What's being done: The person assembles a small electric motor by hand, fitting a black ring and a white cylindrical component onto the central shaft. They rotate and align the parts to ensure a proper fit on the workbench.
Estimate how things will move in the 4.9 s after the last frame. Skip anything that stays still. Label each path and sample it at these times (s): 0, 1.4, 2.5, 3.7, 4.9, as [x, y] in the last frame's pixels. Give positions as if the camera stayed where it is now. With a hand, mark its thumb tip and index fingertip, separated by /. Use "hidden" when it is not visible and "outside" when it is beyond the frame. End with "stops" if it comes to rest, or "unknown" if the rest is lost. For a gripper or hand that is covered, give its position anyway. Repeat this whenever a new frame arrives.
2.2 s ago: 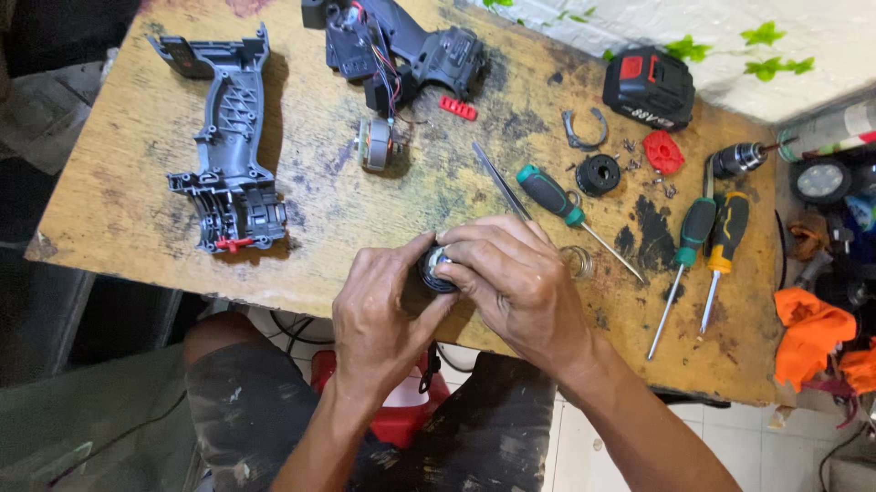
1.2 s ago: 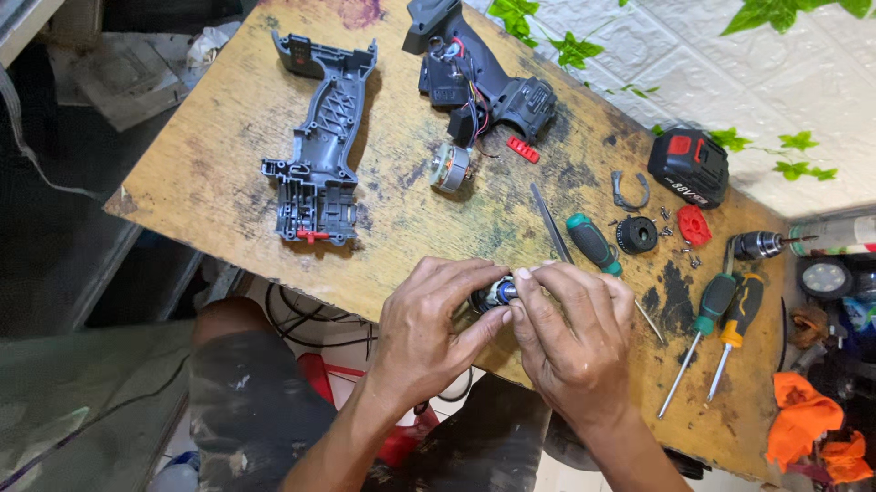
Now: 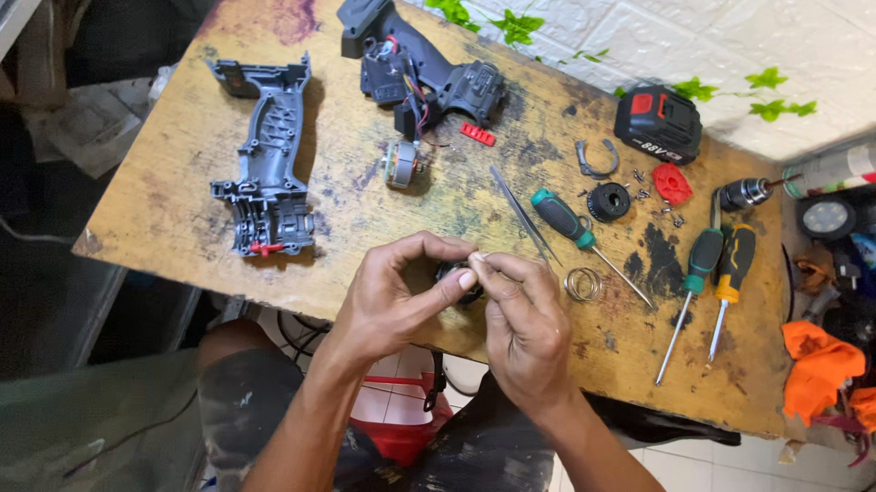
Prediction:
left hand: [469, 279]/[471, 259] [479, 271]/[474, 252] [474, 265]/[470, 254] [476, 276]/[468, 231] [463, 253]/[449, 216]
right hand: [489, 285]/[472, 259] [458, 287]/[477, 254] [443, 303]/[496, 273] [463, 277]/[476, 240] [430, 276]/[448, 236]

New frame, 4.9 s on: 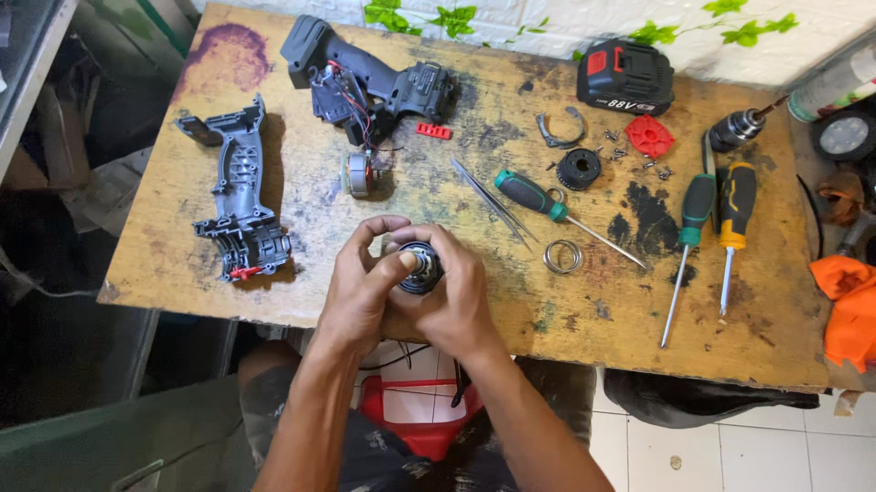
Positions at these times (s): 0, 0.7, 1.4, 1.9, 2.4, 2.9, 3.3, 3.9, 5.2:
white cylindrical gearbox assembly with black ring and shaft: [419, 268] [419, 271] [405, 249] [419, 251] [439, 266] [445, 263] [438, 259] [432, 261] [424, 254]
left hand: [410, 253]/[405, 219] [417, 262]/[403, 219] [355, 221]/[411, 211] [368, 240]/[407, 214] [426, 266]/[411, 215] [432, 263]/[413, 218] [426, 258]/[410, 203] [418, 264]/[404, 207] [419, 277]/[398, 218]
right hand: [383, 279]/[389, 239] [385, 297]/[387, 259] [381, 290]/[422, 212] [401, 267]/[428, 214] [402, 270]/[422, 241] [412, 263]/[431, 241] [404, 270]/[439, 220] [391, 275]/[417, 221] [404, 267]/[420, 222]

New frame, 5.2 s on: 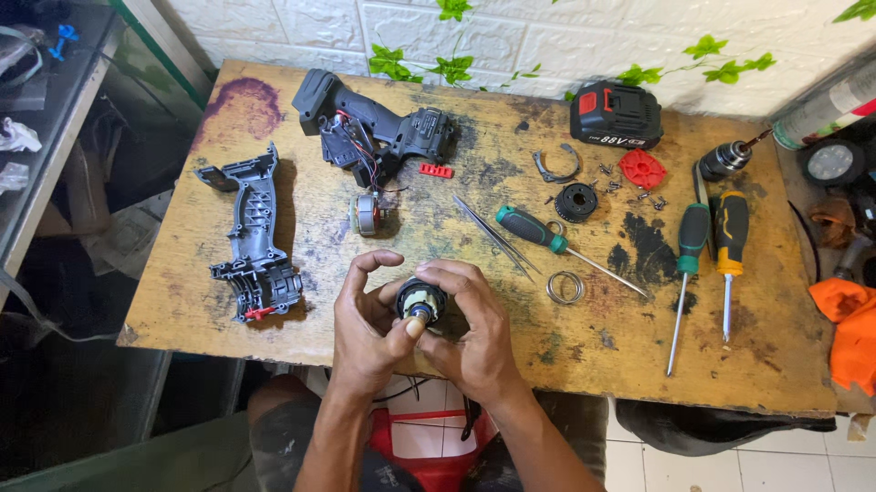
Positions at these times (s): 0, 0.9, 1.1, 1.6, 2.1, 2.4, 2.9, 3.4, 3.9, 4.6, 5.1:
white cylindrical gearbox assembly with black ring and shaft: [422, 301] [422, 303] [420, 300] [428, 303] [411, 283] [409, 274] [403, 272] [402, 274] [428, 272] [435, 268] [426, 256]
left hand: [417, 324]/[397, 263] [420, 323]/[398, 264] [425, 315]/[401, 260] [437, 284]/[415, 258] [403, 257]/[413, 256] [437, 301]/[403, 244] [382, 278]/[391, 240] [372, 263]/[406, 258] [458, 291]/[429, 250] [458, 301]/[427, 241] [422, 283]/[413, 232]
right hand: [402, 316]/[417, 272] [406, 323]/[417, 274] [406, 325]/[418, 267] [438, 301]/[423, 282] [414, 263]/[400, 250] [410, 241]/[400, 223] [397, 235]/[406, 216] [383, 233]/[408, 217] [409, 248]/[426, 230] [437, 247]/[429, 221] [419, 299]/[431, 202]

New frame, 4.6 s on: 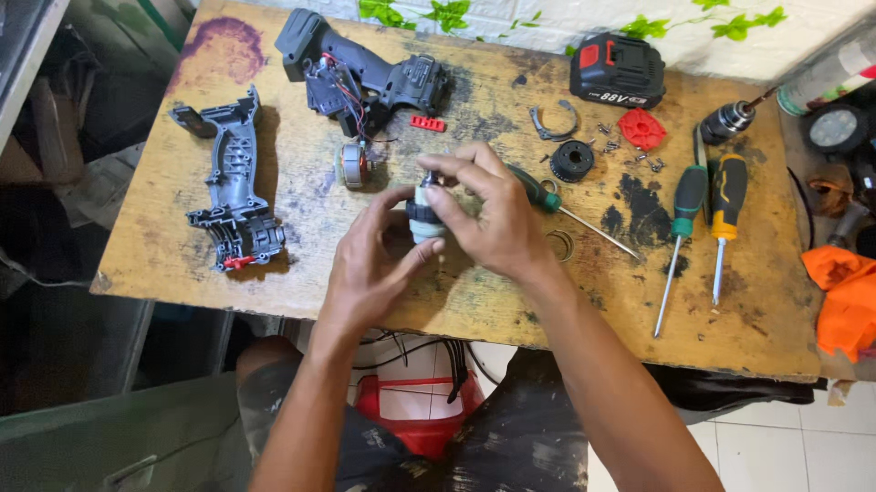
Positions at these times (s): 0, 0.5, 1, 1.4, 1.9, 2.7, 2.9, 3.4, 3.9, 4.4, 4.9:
white cylindrical gearbox assembly with black ring and shaft: [428, 213] [419, 200] [422, 199] [408, 202] [413, 211] [421, 225] stops
left hand: [452, 249]/[421, 185] [414, 228]/[406, 177] [365, 168]/[427, 154] [337, 178]/[405, 158] [345, 169]/[413, 156] [355, 176]/[407, 158] [358, 172]/[410, 157] [349, 164]/[419, 153] [350, 162]/[418, 158] stops
right hand: [431, 190]/[423, 164] [411, 244]/[425, 144] [407, 241]/[431, 150] [391, 242]/[412, 161] [406, 260]/[418, 160] [405, 253]/[403, 192] [406, 255]/[408, 196] [405, 262]/[413, 201] stops

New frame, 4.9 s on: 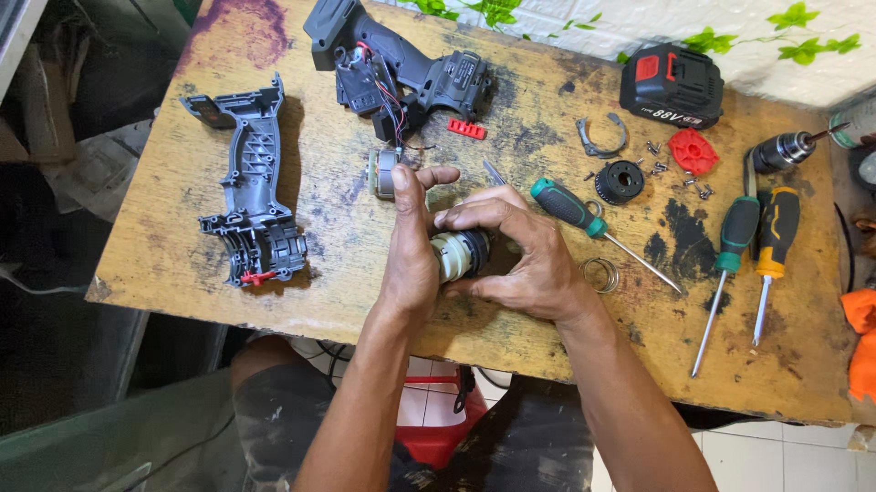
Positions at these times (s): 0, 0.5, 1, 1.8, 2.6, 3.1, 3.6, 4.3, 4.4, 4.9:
left hand: [395, 181]/[456, 171] [398, 176]/[456, 176] [404, 180]/[449, 170] [388, 171]/[433, 166] [400, 172]/[437, 169] [383, 191]/[455, 202] [416, 208]/[466, 230] [423, 205]/[466, 229] [407, 203]/[465, 226] [406, 208]/[461, 226]
right hand: [437, 292]/[450, 225] [438, 292]/[451, 225] [439, 288]/[448, 222] [445, 284]/[456, 214] [444, 288]/[452, 225] [456, 274]/[461, 214] [486, 263]/[486, 237] [489, 257]/[487, 239] [494, 259]/[490, 240] [491, 271]/[481, 257]

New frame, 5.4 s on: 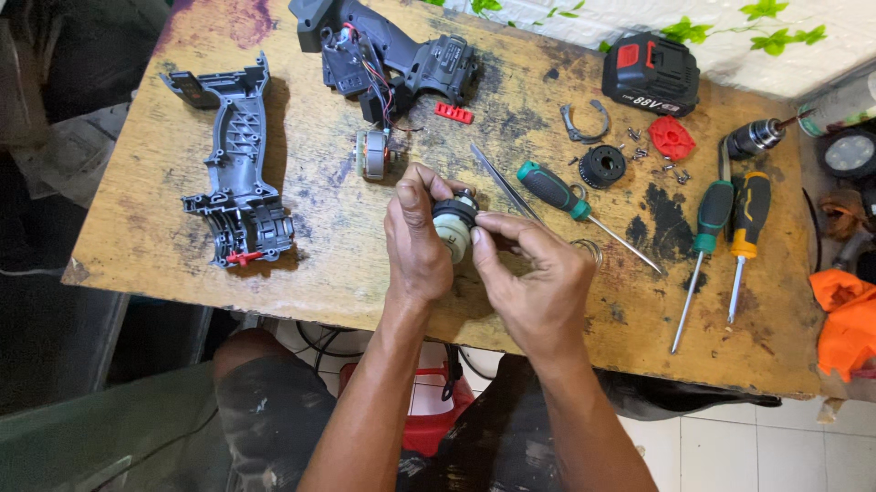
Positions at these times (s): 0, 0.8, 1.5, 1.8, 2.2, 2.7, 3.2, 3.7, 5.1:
white cylindrical gearbox assembly with black ring and shaft: [453, 225] [455, 223] [460, 223] [460, 222] [460, 224] [460, 222] [459, 222] [459, 222] [483, 242]
left hand: [399, 186]/[449, 204] [403, 183]/[447, 204] [416, 179]/[450, 207] [411, 180]/[447, 210] [405, 181]/[451, 209] [407, 179]/[458, 204] [410, 176]/[465, 204] [414, 177]/[471, 198] [490, 272]/[491, 207]
right hand: [477, 230]/[476, 225] [484, 237]/[473, 234] [484, 240]/[472, 235] [482, 240]/[470, 236] [481, 238]/[487, 223] [481, 228]/[482, 207] [484, 230]/[479, 209] [480, 224]/[477, 203] [498, 270]/[501, 236]

